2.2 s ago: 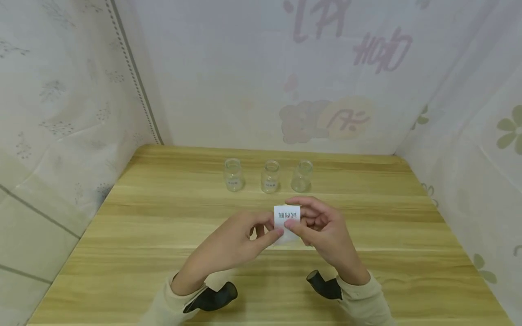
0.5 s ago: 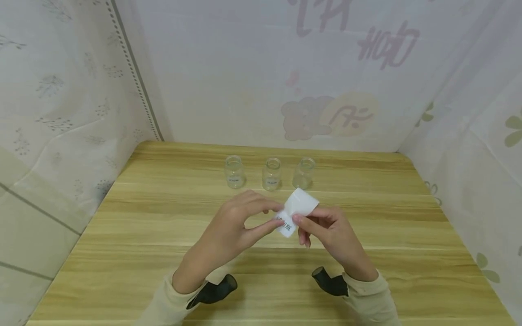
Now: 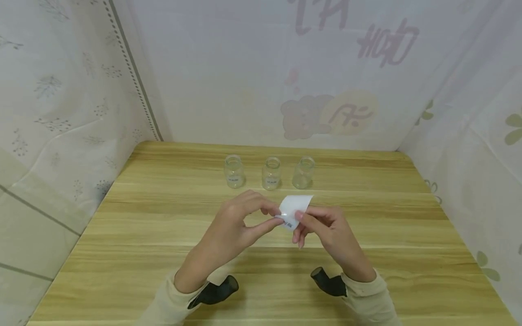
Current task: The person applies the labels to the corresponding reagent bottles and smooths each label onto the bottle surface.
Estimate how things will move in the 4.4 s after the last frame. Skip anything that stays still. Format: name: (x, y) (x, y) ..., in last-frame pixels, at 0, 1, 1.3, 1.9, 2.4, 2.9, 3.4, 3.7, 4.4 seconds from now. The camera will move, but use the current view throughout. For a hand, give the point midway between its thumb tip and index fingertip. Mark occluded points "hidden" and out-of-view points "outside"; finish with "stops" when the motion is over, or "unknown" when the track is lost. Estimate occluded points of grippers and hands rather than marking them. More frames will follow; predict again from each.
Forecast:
small white printed label: (286, 223) (287, 222) (276, 215) (278, 211) (287, 204) (307, 185) (309, 181) (307, 184) (307, 185)
white label backing paper: (294, 207) (276, 237) (264, 263) (274, 263) stops
left hand: (275, 221) (270, 225) (264, 215) (264, 210) (272, 202) (295, 186) stops
right hand: (287, 220) (273, 239) (261, 249) (283, 212) (291, 206) (309, 185) (309, 182) (307, 184) (307, 186)

